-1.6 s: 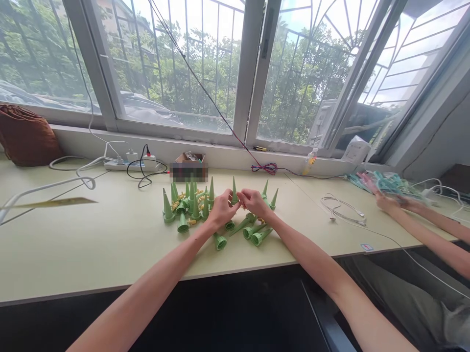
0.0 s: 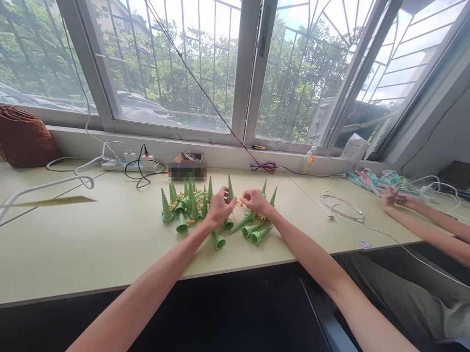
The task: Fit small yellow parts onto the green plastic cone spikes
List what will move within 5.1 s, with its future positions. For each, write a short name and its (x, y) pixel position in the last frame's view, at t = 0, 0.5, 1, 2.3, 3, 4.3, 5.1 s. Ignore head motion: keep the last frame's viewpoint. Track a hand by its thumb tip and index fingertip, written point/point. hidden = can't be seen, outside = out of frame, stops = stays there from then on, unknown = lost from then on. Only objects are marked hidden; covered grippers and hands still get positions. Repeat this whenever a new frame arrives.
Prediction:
right hand: (241, 199)/(244, 203) (240, 198)/(240, 200) (238, 204)/(234, 206) (240, 193)/(240, 192) (238, 193)/(239, 194) (239, 192)/(236, 193) (239, 191)/(237, 198)

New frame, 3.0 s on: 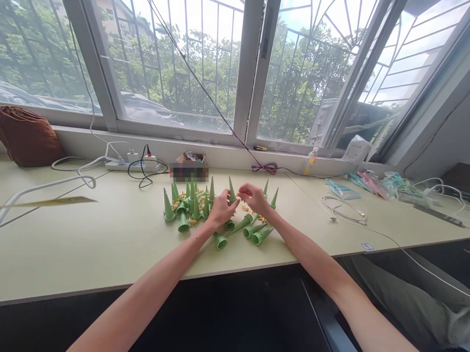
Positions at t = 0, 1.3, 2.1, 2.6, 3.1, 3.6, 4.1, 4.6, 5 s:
left hand: (241, 199)/(234, 198) (241, 193)/(235, 194) (239, 195)/(236, 192) (240, 196)/(236, 190) (237, 196)/(235, 190) (238, 199)/(238, 195) (235, 192)/(235, 192) stops

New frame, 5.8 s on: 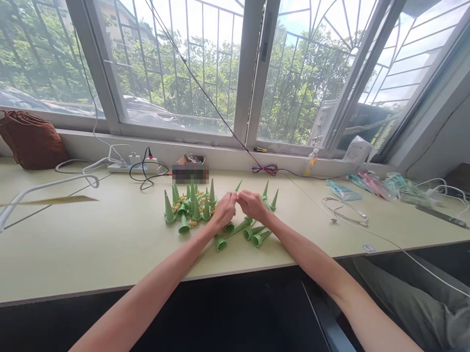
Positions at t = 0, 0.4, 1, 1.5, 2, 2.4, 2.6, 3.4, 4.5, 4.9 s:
left hand: (237, 193)/(237, 202) (240, 194)/(240, 198) (235, 195)/(239, 190) (235, 197)/(239, 191) (235, 196)/(237, 193) (235, 195)/(235, 196) (236, 194)/(234, 197) (236, 195)/(235, 197) (235, 193)/(231, 195) (234, 193)/(231, 194)
right hand: (238, 198)/(240, 205) (239, 194)/(245, 203) (238, 191)/(240, 200) (237, 196)/(240, 204) (236, 195)/(239, 206) (240, 206)/(240, 206) (242, 209)/(240, 208) (243, 207)/(244, 209) (245, 188)/(243, 194) (243, 190)/(242, 195)

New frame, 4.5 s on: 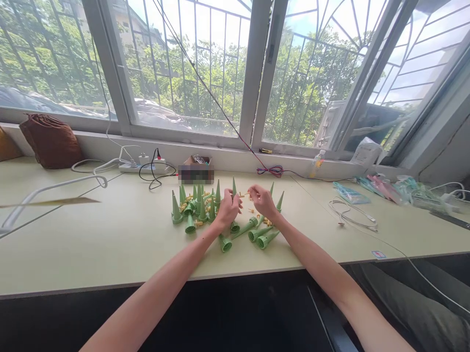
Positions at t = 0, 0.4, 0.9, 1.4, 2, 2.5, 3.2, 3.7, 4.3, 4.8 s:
small yellow plastic part: (249, 192) (247, 193) (241, 195) stops
right hand: (251, 189)/(249, 195) (249, 191)/(247, 196) (243, 197)/(242, 197) (243, 196)/(242, 199) (242, 198)/(242, 198) (244, 194)/(247, 205) (242, 197)/(243, 199) stops

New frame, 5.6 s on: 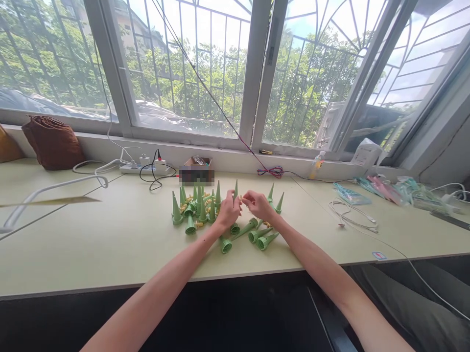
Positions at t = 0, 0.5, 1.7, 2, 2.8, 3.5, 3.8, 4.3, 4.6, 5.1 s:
green plastic cone spike: (236, 192) (236, 191) (237, 193) (237, 193) (237, 194) (239, 201) (246, 203) (244, 202) (240, 200) (237, 200)
left hand: (241, 197)/(240, 194) (241, 197)/(240, 194) (240, 196)/(239, 194) (240, 196)/(241, 195) (239, 194)/(243, 194) (243, 201)/(242, 201) (243, 202)/(243, 200) (242, 208)/(244, 201) (241, 208)/(246, 191) (240, 205)/(245, 204)
right hand: (242, 199)/(244, 203) (243, 197)/(245, 206) (242, 199)/(244, 208) (242, 199)/(242, 205) (241, 200)/(240, 204) (254, 195)/(254, 199) (257, 193)/(256, 195) (254, 196)/(252, 198) (257, 194)/(256, 197) (264, 190)/(261, 189)

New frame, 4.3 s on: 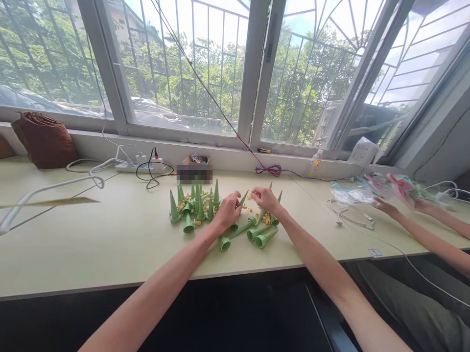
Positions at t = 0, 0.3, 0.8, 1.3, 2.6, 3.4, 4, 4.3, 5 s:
green plastic cone spike: (242, 200) (238, 199) (236, 198) (231, 197) stops
green plastic cone spike: (269, 189) (269, 189) (268, 190) (267, 191) (254, 194) (251, 198) (247, 201) (244, 198) (243, 194)
left hand: (240, 207)/(242, 200) (239, 207)/(244, 189) (238, 203)/(244, 203) (233, 203)/(240, 203) (248, 203)/(251, 204) (251, 208)/(248, 205) (251, 208)/(247, 204) (247, 204)/(245, 204) (246, 200)/(246, 198)
right hand: (252, 194)/(251, 197) (256, 193)/(254, 196) (262, 189)/(259, 188) (268, 187)/(266, 176) (261, 184)/(253, 180) (253, 186)/(248, 185) (248, 189)/(246, 186) (255, 185)/(252, 178) (252, 200)/(246, 203)

